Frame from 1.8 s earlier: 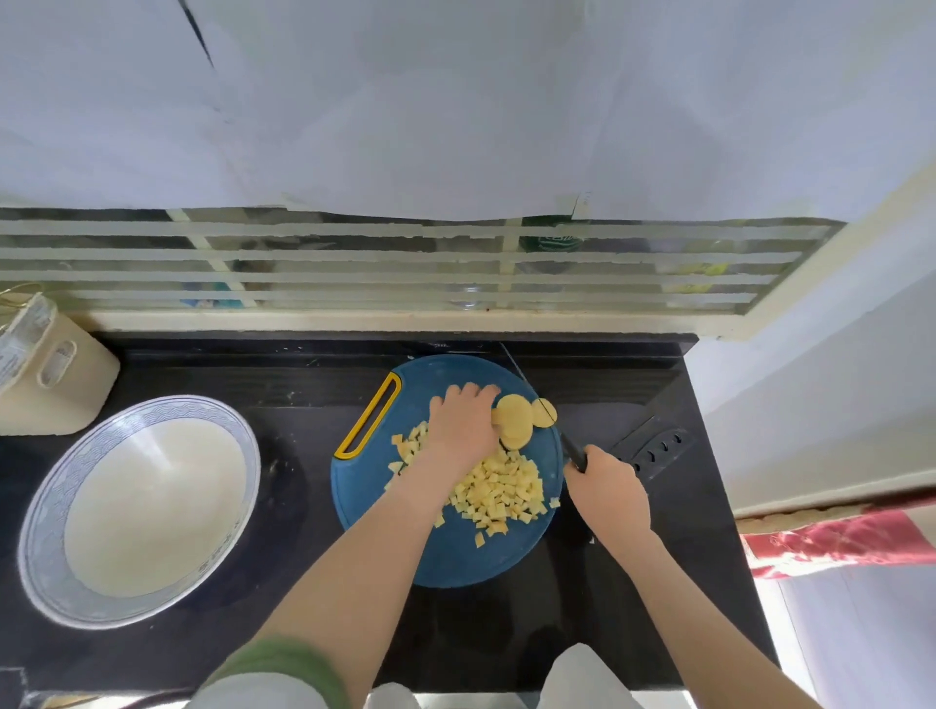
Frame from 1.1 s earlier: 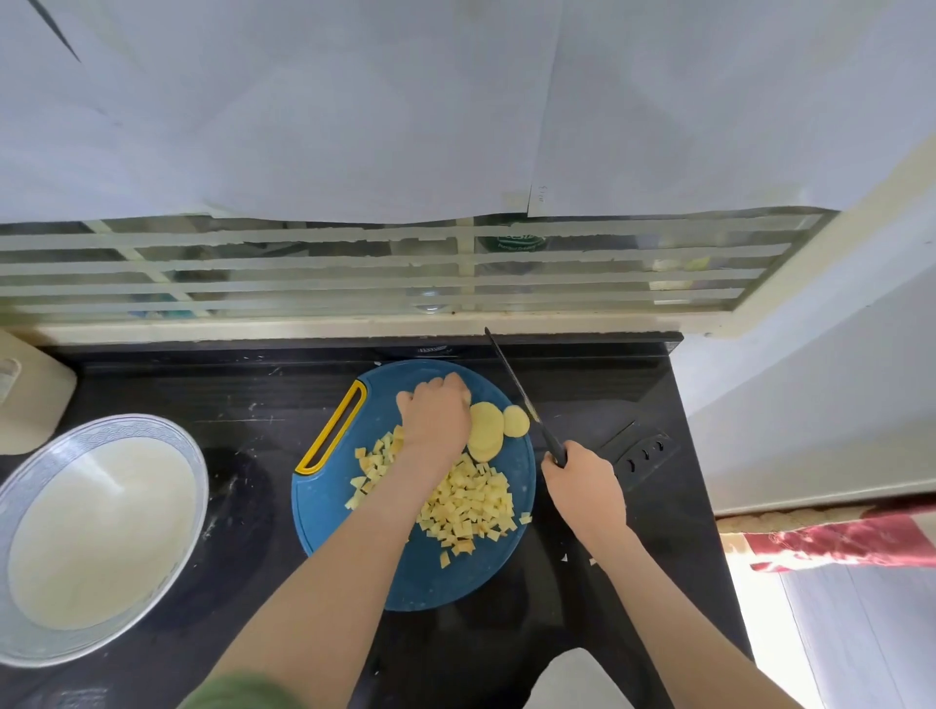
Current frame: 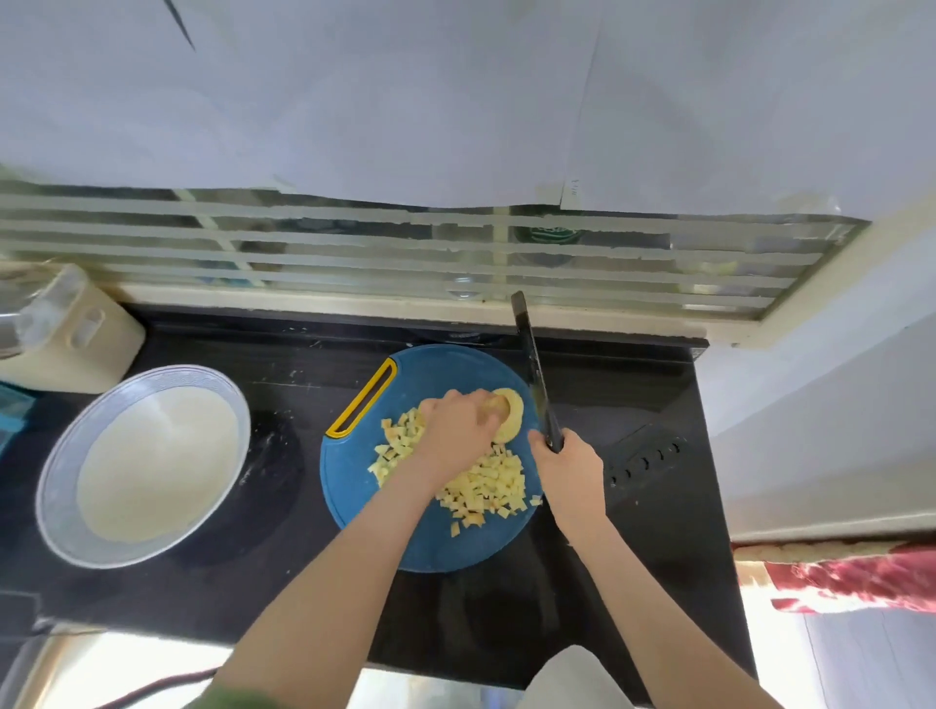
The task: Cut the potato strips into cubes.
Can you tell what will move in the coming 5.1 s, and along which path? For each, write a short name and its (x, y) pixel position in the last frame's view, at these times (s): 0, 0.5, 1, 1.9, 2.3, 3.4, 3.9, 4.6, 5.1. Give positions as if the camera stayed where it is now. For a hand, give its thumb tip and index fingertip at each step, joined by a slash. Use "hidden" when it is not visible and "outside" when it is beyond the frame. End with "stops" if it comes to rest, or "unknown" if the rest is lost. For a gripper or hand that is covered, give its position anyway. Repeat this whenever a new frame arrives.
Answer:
black kitchen knife: (538, 380) (408, 442) (386, 465) (386, 494) (402, 464) (385, 468) (381, 463) (379, 464) (372, 451)
small round potato piece: (494, 408) (357, 522) (365, 505) (346, 492) (372, 480) stops
left hand: (491, 402)/(496, 395) (348, 505)/(353, 513) (356, 509)/(368, 479) (350, 494)/(338, 471) (376, 478)/(365, 463) (369, 473)/(364, 478) stops
right hand: (534, 429)/(541, 451) (408, 499)/(416, 520) (400, 519)/(401, 541) (420, 545)/(415, 566) (436, 515)/(430, 532) (404, 525)/(398, 527) (402, 518)/(393, 523) (401, 521)/(394, 520) (394, 505)/(388, 514)

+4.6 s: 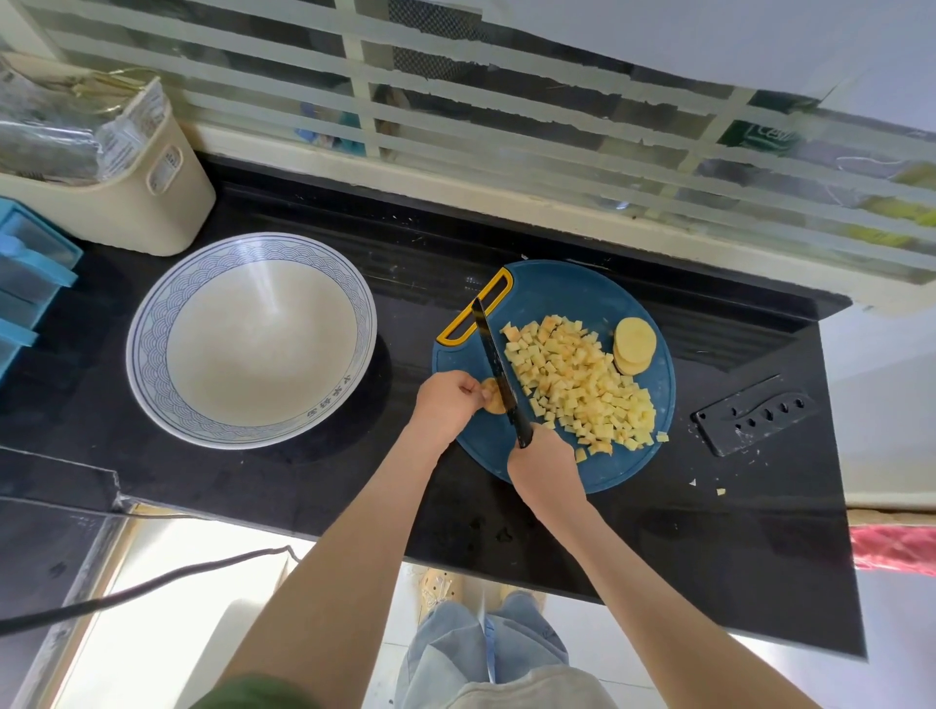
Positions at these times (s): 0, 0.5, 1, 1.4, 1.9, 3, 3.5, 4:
black kitchen knife: (503, 379) (502, 363) (493, 375) (496, 361) (490, 375) (572, 340) (555, 359) (517, 385)
small round potato piece: (494, 396) (492, 396) (493, 397) (490, 398) (497, 393) (514, 384) (501, 392) (488, 394)
left hand: (486, 387)/(482, 391) (485, 390)/(482, 397) (484, 387)/(482, 394) (482, 392)/(480, 398) (472, 392)/(472, 401) (530, 381)/(494, 353) (495, 389)/(497, 369) (484, 406)/(476, 374)
right hand: (528, 439)/(515, 438) (525, 422)/(516, 430) (520, 439)/(510, 435) (515, 418)/(509, 419) (515, 437)/(503, 444) (565, 402)/(558, 408) (557, 422)/(551, 430) (540, 442)/(530, 447)

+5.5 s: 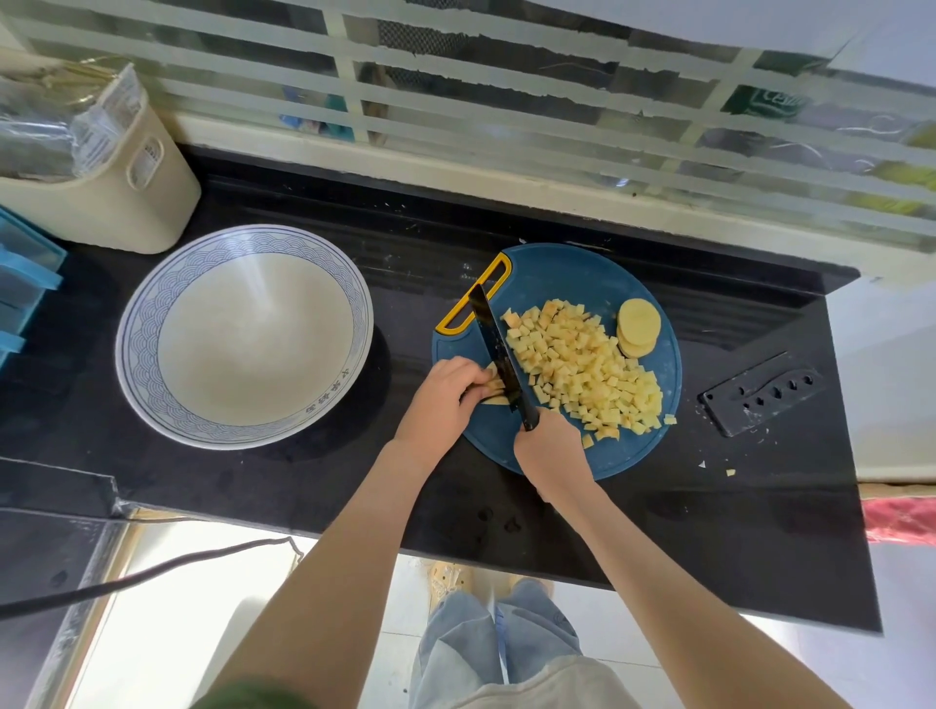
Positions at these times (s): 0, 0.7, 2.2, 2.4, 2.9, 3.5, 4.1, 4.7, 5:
black kitchen knife: (503, 363) (500, 373) (492, 374) (489, 372) (487, 357) (518, 362) (490, 377) (501, 363) (531, 358)
left hand: (485, 388)/(487, 381) (472, 378)/(475, 380) (467, 376)/(468, 373) (468, 376)/(467, 372) (467, 374)/(473, 368) (461, 373)/(471, 374) (471, 395)/(469, 400) (474, 393)/(467, 384) (490, 390)/(488, 382)
right hand: (530, 426)/(517, 427) (526, 436)/(513, 440) (524, 437)/(513, 435) (525, 434)/(517, 435) (519, 422)/(510, 424) (546, 421)/(536, 435) (524, 440)/(517, 436) (529, 422)/(517, 428) (550, 425)/(546, 434)

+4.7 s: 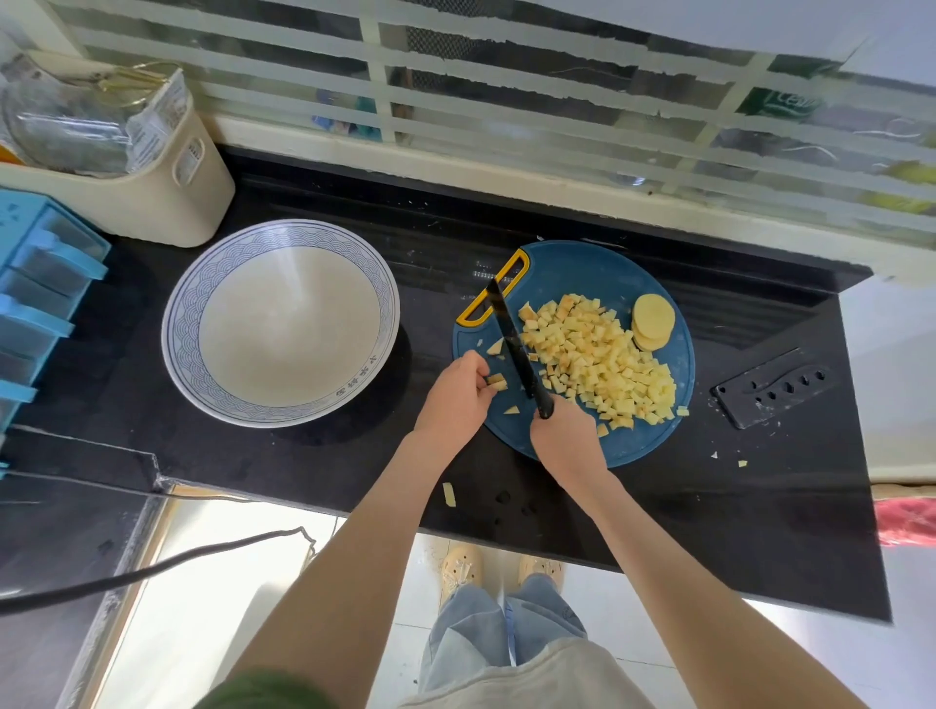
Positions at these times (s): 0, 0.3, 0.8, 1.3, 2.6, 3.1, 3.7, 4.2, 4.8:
black kitchen knife: (519, 354) (549, 349) (552, 353) (518, 365) (550, 365) (611, 336) (661, 305) (733, 307) (728, 291)
small round potato piece: (496, 382) (513, 391) (500, 380) (500, 380) (497, 376) hidden hidden hidden hidden
left hand: (493, 382)/(486, 374) (508, 379)/(507, 372) (490, 389)/(463, 375) (439, 482)/(439, 492) (489, 391)/(480, 376) (492, 362)/(482, 346) (569, 321)/(574, 294) (688, 326)/(637, 285) (685, 333)/(645, 296)
right hand: (546, 411)/(534, 417) (566, 414)/(562, 422) (571, 421)/(576, 435) (543, 427)/(540, 443) (575, 425)/(570, 441) (618, 401)/(613, 399) (659, 374)/(649, 380) (745, 367)/(729, 378) (738, 349)/(730, 358)

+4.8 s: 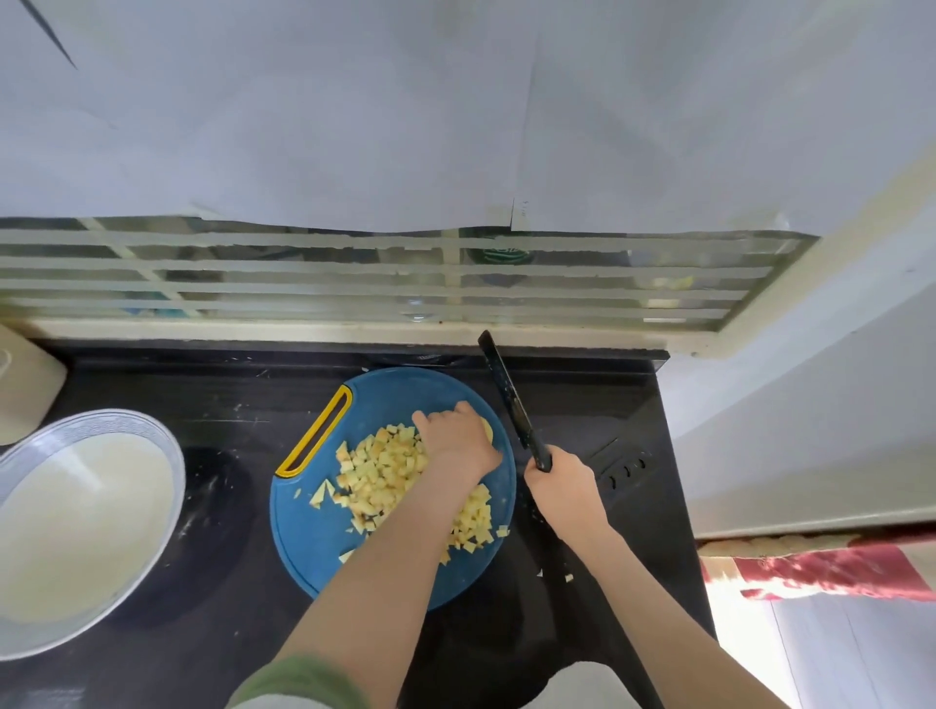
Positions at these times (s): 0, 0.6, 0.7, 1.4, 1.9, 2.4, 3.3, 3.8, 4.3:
black kitchen knife: (516, 406) (401, 479) (372, 499) (337, 546) (364, 496) (361, 493) (343, 504) (341, 518) (329, 521)
stack of round potato slices: (483, 431) (351, 474) (321, 493) (289, 530) (321, 510) (307, 519) (326, 527) stops
left hand: (497, 447)/(460, 414) (371, 481)/(325, 471) (345, 498)/(299, 492) (301, 540)/(261, 535) (331, 524)/(301, 497) (319, 526)/(285, 505) (321, 532)/(304, 528) (318, 526)/(305, 529) (319, 524)/(305, 526)
right hand: (535, 462)/(528, 474) (428, 540)/(424, 546) (403, 559)/(403, 570) (381, 598)/(379, 618) (402, 549)/(395, 563) (391, 551)/(386, 565) (373, 559)/(367, 578) (369, 572)/(362, 591) (362, 582)/(351, 588)

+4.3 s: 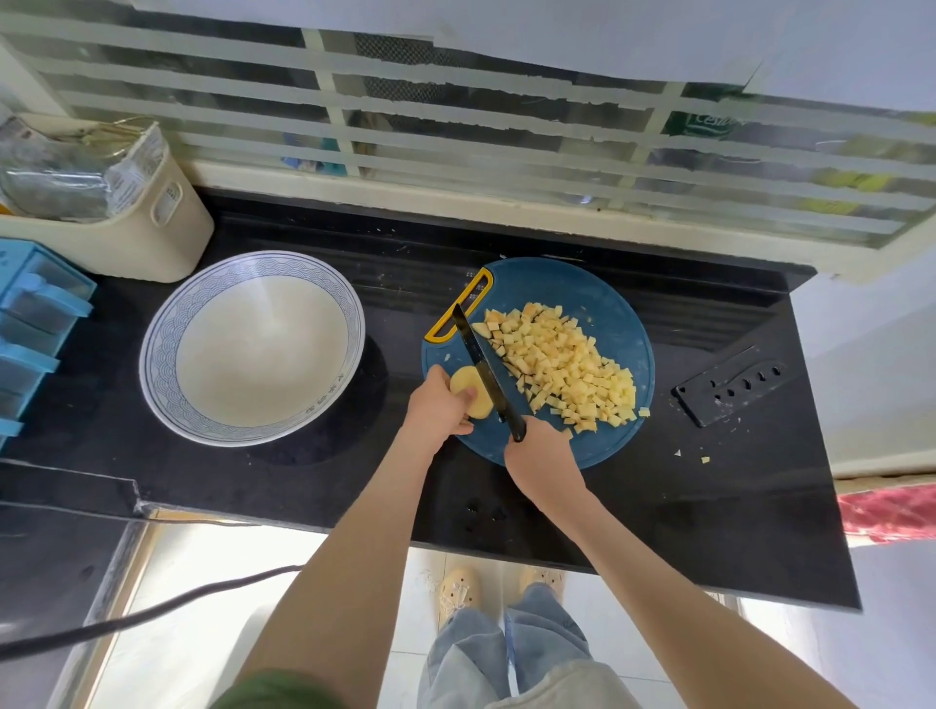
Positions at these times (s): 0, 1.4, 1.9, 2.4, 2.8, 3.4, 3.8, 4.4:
black kitchen knife: (490, 379) (480, 386) (477, 383) (479, 378) (473, 379) (470, 375) (475, 375) (473, 387)
right hand: (520, 435)/(509, 440) (514, 443)/(503, 446) (506, 443)/(502, 439) (511, 435)/(499, 436) (506, 435)/(495, 440) (498, 433)/(493, 432) (507, 428)/(499, 438) (502, 450)/(497, 449)

